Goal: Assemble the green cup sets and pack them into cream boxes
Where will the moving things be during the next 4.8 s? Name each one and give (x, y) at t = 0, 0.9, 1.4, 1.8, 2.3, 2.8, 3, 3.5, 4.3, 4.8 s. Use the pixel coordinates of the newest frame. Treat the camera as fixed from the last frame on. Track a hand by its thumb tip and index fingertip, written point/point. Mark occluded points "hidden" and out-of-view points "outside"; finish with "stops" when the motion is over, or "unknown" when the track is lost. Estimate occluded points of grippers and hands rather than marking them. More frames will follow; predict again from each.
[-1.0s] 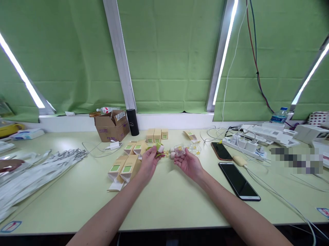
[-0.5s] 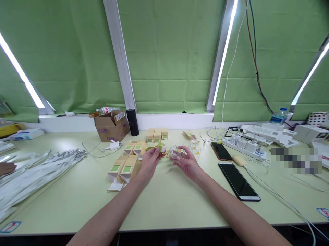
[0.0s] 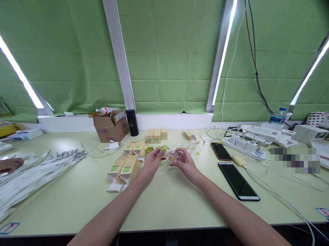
green cup with pale base: (165, 150) (168, 153) (169, 155) (171, 154) (173, 153) (173, 154) (172, 153) (171, 153) (178, 151) (172, 154)
clear plastic cup shell: (173, 156) (173, 157) (172, 157) (172, 156) (173, 154) (173, 155) (173, 154) (172, 154) (180, 153) (174, 155)
left hand: (165, 150)/(166, 151) (169, 154)/(170, 153) (170, 156)/(170, 152) (170, 157)/(167, 149) (173, 161)/(168, 151) (172, 159)/(170, 151) (171, 159)/(170, 150) (170, 159)/(168, 150) (162, 155)/(166, 158) (168, 155)/(166, 153)
right hand: (173, 160)/(177, 152) (172, 162)/(176, 151) (171, 163)/(176, 151) (173, 161)/(176, 149) (173, 158)/(177, 148) (171, 160)/(176, 149) (172, 161)/(176, 149) (171, 161)/(173, 147) (182, 149)/(179, 151) (177, 156)/(179, 148)

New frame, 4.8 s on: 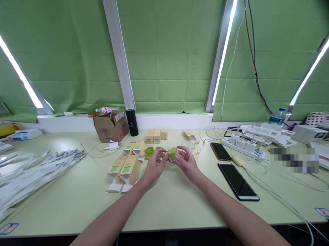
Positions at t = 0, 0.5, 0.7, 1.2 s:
green cup with pale base: (172, 154) (169, 157) (167, 158) (171, 167)
clear plastic cup shell: (174, 155) (174, 157) (175, 153) (194, 145)
left hand: (168, 155)/(166, 153) (170, 162)/(168, 151) (169, 163)/(169, 153) (171, 172)/(173, 163)
right hand: (176, 156)/(179, 149) (174, 165)/(175, 149) (179, 160)/(178, 148) (194, 144)/(191, 140)

